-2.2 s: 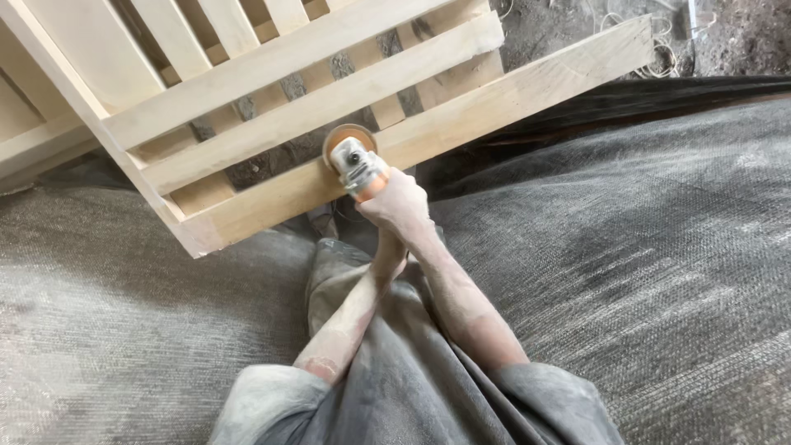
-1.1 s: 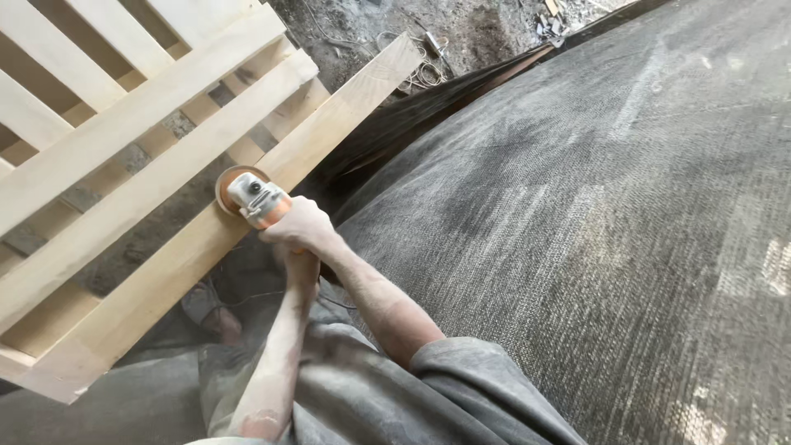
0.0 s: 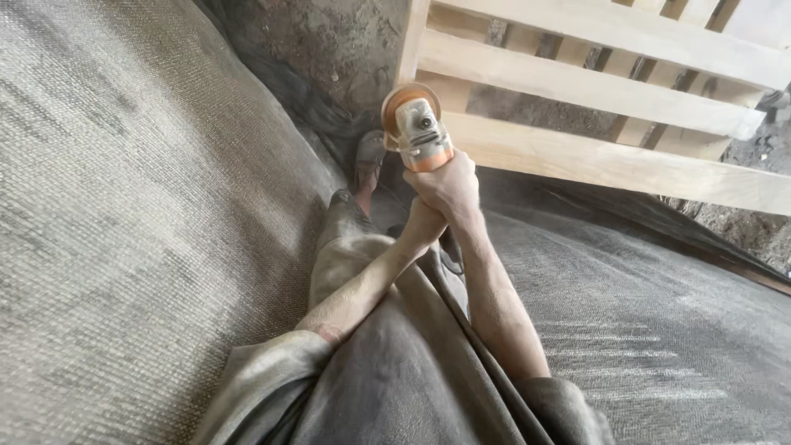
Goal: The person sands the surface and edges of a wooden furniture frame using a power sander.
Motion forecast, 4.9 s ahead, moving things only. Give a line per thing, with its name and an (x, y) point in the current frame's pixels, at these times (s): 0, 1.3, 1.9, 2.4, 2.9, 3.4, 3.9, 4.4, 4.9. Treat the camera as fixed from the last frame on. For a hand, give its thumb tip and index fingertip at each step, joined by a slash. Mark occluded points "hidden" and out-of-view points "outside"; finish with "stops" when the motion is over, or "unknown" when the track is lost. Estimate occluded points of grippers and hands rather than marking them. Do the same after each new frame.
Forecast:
orange and silver power sander: (423, 142) (435, 172) (434, 177) (436, 182) (485, 195) (497, 190) (546, 185) (558, 188) (508, 185)
left hand: (462, 212)/(451, 195) (461, 231)/(453, 222) (461, 233)/(454, 221) (462, 236)/(454, 224) (492, 257)/(482, 243) (511, 244)/(501, 231) (532, 232)/(521, 223) (534, 228)/(522, 221) (504, 234)/(494, 228)
right hand: (410, 173)/(426, 163) (412, 194)/(430, 186) (414, 202)/(429, 194) (418, 202)/(433, 198) (468, 209)/(476, 210) (505, 202)/(515, 200) (539, 209)/(546, 212) (561, 221)/(563, 223) (517, 210)/(523, 206)

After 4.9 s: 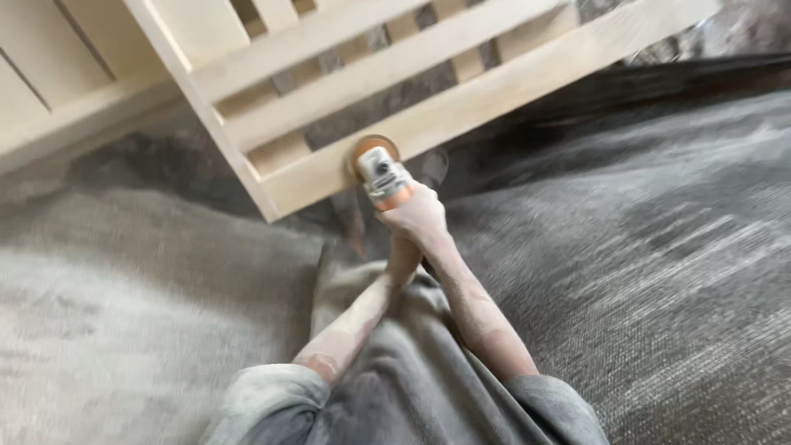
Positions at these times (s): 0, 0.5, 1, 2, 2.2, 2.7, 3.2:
orange and silver power sander: (386, 183) (448, 164) (299, 222) (335, 209) (391, 179) (367, 169) (338, 184)
left hand: (426, 219)/(422, 218) (479, 209)/(481, 210) (342, 211)/(336, 219) (389, 235)/(381, 229) (431, 232)/(423, 231) (413, 218)/(407, 215) (413, 207)/(406, 206)
right hand: (381, 207)/(394, 197) (430, 183)/(446, 185) (302, 245)/(315, 233) (325, 230)/(340, 223) (367, 206)/(382, 202) (353, 203)/(372, 194) (329, 215)/(346, 195)

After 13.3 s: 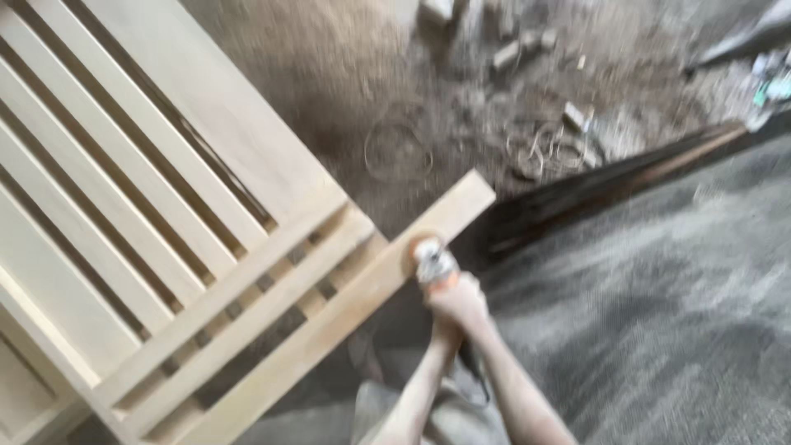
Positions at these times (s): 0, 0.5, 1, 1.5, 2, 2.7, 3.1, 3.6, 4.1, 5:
orange and silver power sander: (436, 269) (403, 299) (492, 227) (431, 261) (471, 222) (499, 218) (496, 217) (477, 218) (360, 325) (424, 270)
right hand: (428, 285)/(445, 285) (396, 310)/(410, 299) (482, 249)/(493, 242) (422, 288)/(431, 278) (457, 246)/(463, 240) (488, 244)/(494, 236) (483, 242)/(489, 237) (469, 247)/(471, 240) (344, 360)/(358, 345) (411, 301)/(418, 292)

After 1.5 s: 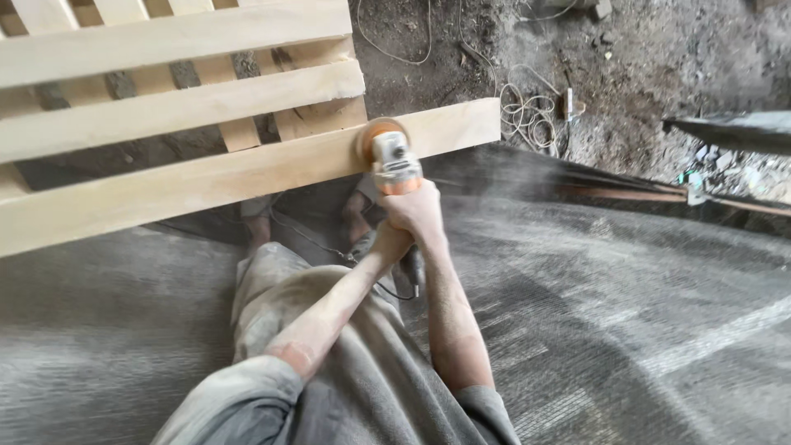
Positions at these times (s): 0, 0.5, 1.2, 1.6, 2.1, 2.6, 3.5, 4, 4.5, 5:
orange and silver power sander: (397, 169) (463, 154) (488, 166) (487, 163) (472, 153) (287, 197) (390, 177) (216, 223) (35, 247) (322, 194)
left hand: (420, 227)/(412, 218) (462, 224)/(455, 220) (489, 231)/(477, 226) (487, 226)/(478, 224) (484, 219)/(473, 217) (344, 241)/(339, 234) (417, 239)/(409, 235) (263, 277)/(250, 249) (204, 283)/(201, 270) (360, 250)/(353, 241)
right hand: (381, 196)/(393, 189) (439, 172)/(446, 169) (468, 187)/(474, 182) (464, 182)/(470, 179) (449, 180)/(454, 174) (256, 229)/(278, 219) (362, 202)/(372, 197) (182, 254)/(205, 243) outside/(23, 284) (289, 231)/(303, 219)

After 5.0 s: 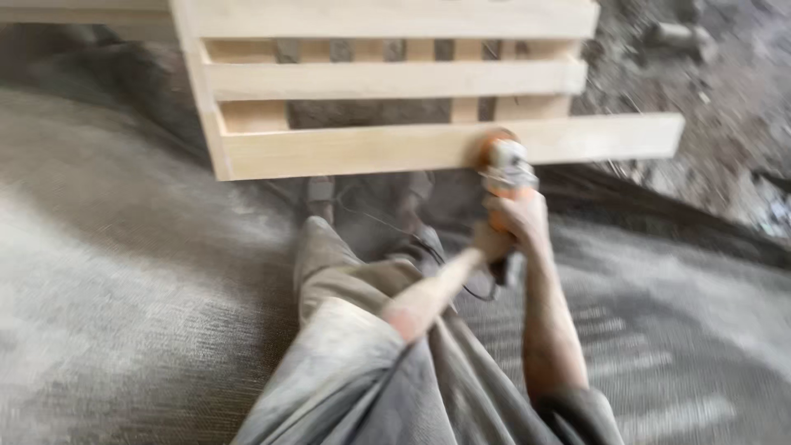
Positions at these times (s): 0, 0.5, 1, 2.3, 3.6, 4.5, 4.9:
orange and silver power sander: (508, 177) (544, 180) (342, 188) (574, 185) (489, 163) (378, 174) (272, 182)
left hand: (519, 234)/(508, 226) (546, 238)/(534, 236) (382, 243)/(376, 231) (565, 248)/(547, 238) (493, 229)/(482, 216) (414, 241)/(405, 232) (330, 213)/(342, 205)
right hand: (493, 203)/(499, 195) (522, 200)/(533, 199) (323, 217)/(339, 213) (562, 201)/(570, 202) (472, 187)/(483, 190) (351, 199)/(372, 195) (244, 217)/(270, 199)

